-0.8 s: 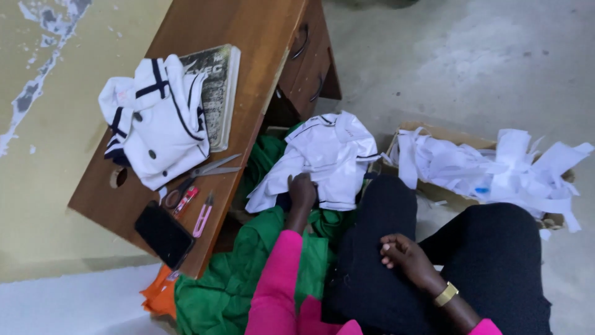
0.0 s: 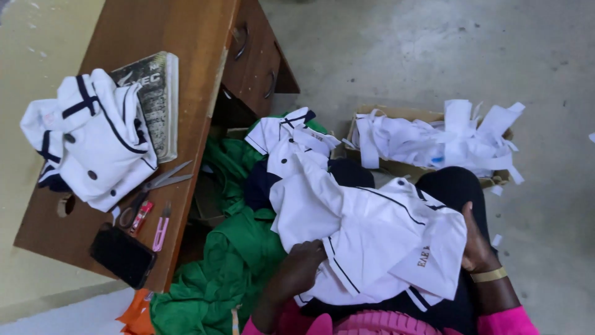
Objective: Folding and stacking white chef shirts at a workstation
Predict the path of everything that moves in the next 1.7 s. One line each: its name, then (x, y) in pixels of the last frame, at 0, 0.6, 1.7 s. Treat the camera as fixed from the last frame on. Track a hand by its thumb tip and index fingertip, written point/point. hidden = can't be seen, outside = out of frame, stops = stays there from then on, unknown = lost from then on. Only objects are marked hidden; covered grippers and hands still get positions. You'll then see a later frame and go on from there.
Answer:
white chef shirt with navy piping and embroidered name: (367, 237) (359, 237) (353, 238)
left hand: (315, 269)/(330, 257) (394, 256)/(371, 231) (403, 320)/(403, 319)
right hand: (457, 214)/(420, 214) (430, 245)/(397, 241) (414, 192)/(414, 192)

